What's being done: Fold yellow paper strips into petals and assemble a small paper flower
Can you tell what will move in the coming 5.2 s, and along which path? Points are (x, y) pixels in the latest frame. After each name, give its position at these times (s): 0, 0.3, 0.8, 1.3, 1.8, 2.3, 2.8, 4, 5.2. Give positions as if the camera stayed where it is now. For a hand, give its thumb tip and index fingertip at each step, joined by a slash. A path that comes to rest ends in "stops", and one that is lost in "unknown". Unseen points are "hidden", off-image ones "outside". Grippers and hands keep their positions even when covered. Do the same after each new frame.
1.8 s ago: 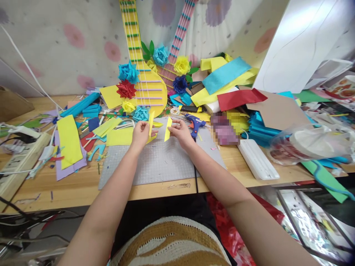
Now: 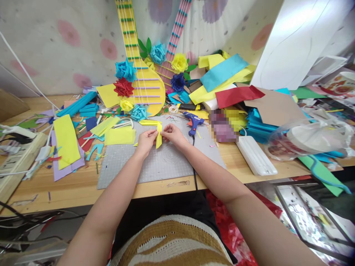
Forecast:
folded yellow paper petal: (160, 138) (159, 139) (158, 138) (158, 138) (163, 130) (163, 129) (165, 129) (161, 126) (161, 129)
folded yellow paper petal: (158, 138) (158, 139) (157, 139) (158, 139) (162, 132) (163, 130) (164, 130) (161, 126) hidden
folded yellow paper petal: (136, 145) (136, 145) (136, 145) (136, 145) (136, 145) (136, 145) (136, 145) hidden (147, 132)
left hand: (159, 132)/(159, 131) (159, 131)/(159, 130) (159, 131)/(159, 129) (159, 131)/(159, 128) (167, 136)/(164, 138) (165, 136)/(165, 139) (166, 136)/(165, 140) (155, 132)/(155, 139) (149, 132)/(146, 131)
right hand: (159, 133)/(165, 130) (159, 132)/(166, 130) (158, 133)/(164, 131) (159, 131)/(165, 130) (161, 129)/(166, 131) (160, 129)/(166, 133) (158, 131)/(165, 135) (167, 121)/(167, 126) (160, 130)/(166, 134)

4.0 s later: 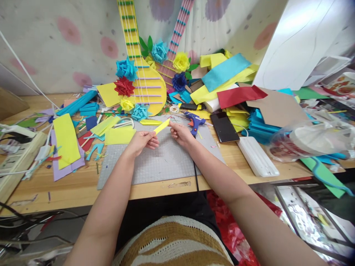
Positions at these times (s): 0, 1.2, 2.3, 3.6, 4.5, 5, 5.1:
folded yellow paper petal: (162, 126) (162, 129) (161, 136) (163, 131) (167, 130) stops
folded yellow paper petal: hidden (148, 133) (159, 138) (162, 133) (166, 132) hidden hidden
left hand: (156, 132)/(156, 139) (150, 132)/(147, 131) (163, 136)/(161, 130) (167, 139)/(166, 142) stops
right hand: (168, 121)/(168, 126) (161, 130)/(167, 134) (159, 137)/(165, 140) (163, 127)/(168, 129) (168, 122)/(167, 125) (164, 126)/(163, 130) (163, 126)/(163, 131)

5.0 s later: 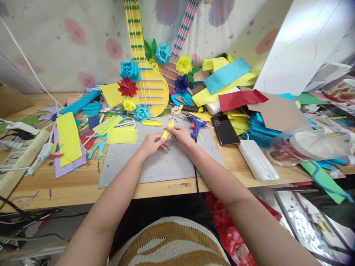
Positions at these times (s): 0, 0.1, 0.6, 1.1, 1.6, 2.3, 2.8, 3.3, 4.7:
folded yellow paper petal: (168, 130) (168, 130) (168, 130) (171, 130) (170, 129) (171, 124) (172, 124) (171, 127) (165, 133)
folded yellow paper petal: (153, 123) (153, 123) (153, 123) (153, 123) (153, 123) (153, 123) (158, 124) (153, 127) (156, 136)
left hand: (170, 139)/(166, 143) (171, 141)/(168, 142) (171, 136)/(170, 139) (169, 136)/(170, 141) (168, 134)/(166, 141) (152, 117)/(152, 118) (154, 124)/(157, 124) (154, 128)/(153, 127) (160, 131)/(155, 131)
right hand: (166, 126)/(165, 130) (165, 127)/(165, 132) (166, 126)/(166, 131) (174, 120)/(173, 123) (176, 118)/(174, 123) (173, 122)/(179, 129) (174, 122)/(179, 128) (171, 124)/(178, 130) (160, 134)/(163, 135)

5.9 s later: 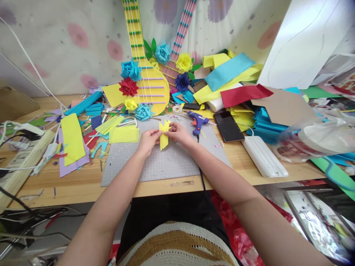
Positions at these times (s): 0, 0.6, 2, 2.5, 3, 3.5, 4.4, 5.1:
folded yellow paper petal: (165, 134) (163, 134) (165, 136) (165, 134) (167, 129) stops
folded yellow paper petal: (162, 136) (162, 136) (164, 142) (163, 139) (165, 130) (166, 128) (167, 129) (166, 133)
left hand: (163, 131)/(162, 131) (162, 130)/(164, 132) (168, 134)/(167, 135) (167, 131)/(169, 135) (169, 133)/(169, 138) (168, 131)/(167, 138) (170, 132)/(168, 139) (170, 131)/(170, 136)
right hand: (164, 133)/(169, 128) (165, 134)/(168, 128) (163, 128)/(167, 131) (166, 125)/(170, 128) stops

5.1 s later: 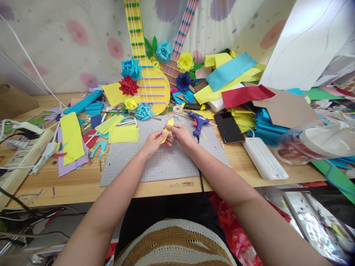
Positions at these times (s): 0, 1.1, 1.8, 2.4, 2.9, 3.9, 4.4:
folded yellow paper petal: (169, 127) (171, 127) (173, 128) (176, 117) (178, 118) (164, 130) (164, 132)
folded yellow paper petal: (166, 133) (168, 128) (168, 128) (168, 130) (167, 135) (155, 129) (162, 132)
left hand: (170, 132)/(171, 137) (168, 135)/(171, 140) (168, 135)/(170, 140) (162, 128)/(162, 129) (171, 132)/(167, 130) (158, 125)/(161, 125) (162, 125)/(169, 126)
right hand: (165, 125)/(167, 131) (171, 119)/(173, 127) (176, 116)/(175, 122) (175, 120)/(178, 124) (180, 119)/(182, 122) (166, 131)/(169, 133) (164, 133)/(167, 135)

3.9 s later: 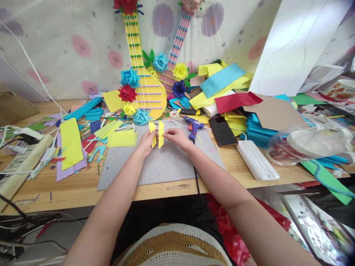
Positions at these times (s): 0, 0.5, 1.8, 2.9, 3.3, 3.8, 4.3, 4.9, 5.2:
left hand: (156, 130)/(158, 130) (159, 129)/(165, 131) (166, 140)/(166, 143) (165, 140)/(168, 142) (165, 139)/(167, 140) (166, 140)/(168, 142) (166, 139)/(168, 144) (167, 138)/(169, 141) (167, 136)/(168, 141)
right hand: (162, 135)/(166, 137) (161, 137)/(164, 139) (162, 135)/(168, 136) (165, 132)/(163, 131) (164, 130)/(163, 129) (166, 127)/(170, 133) (164, 132)/(172, 136) (164, 131)/(170, 135) (163, 134)/(164, 136)

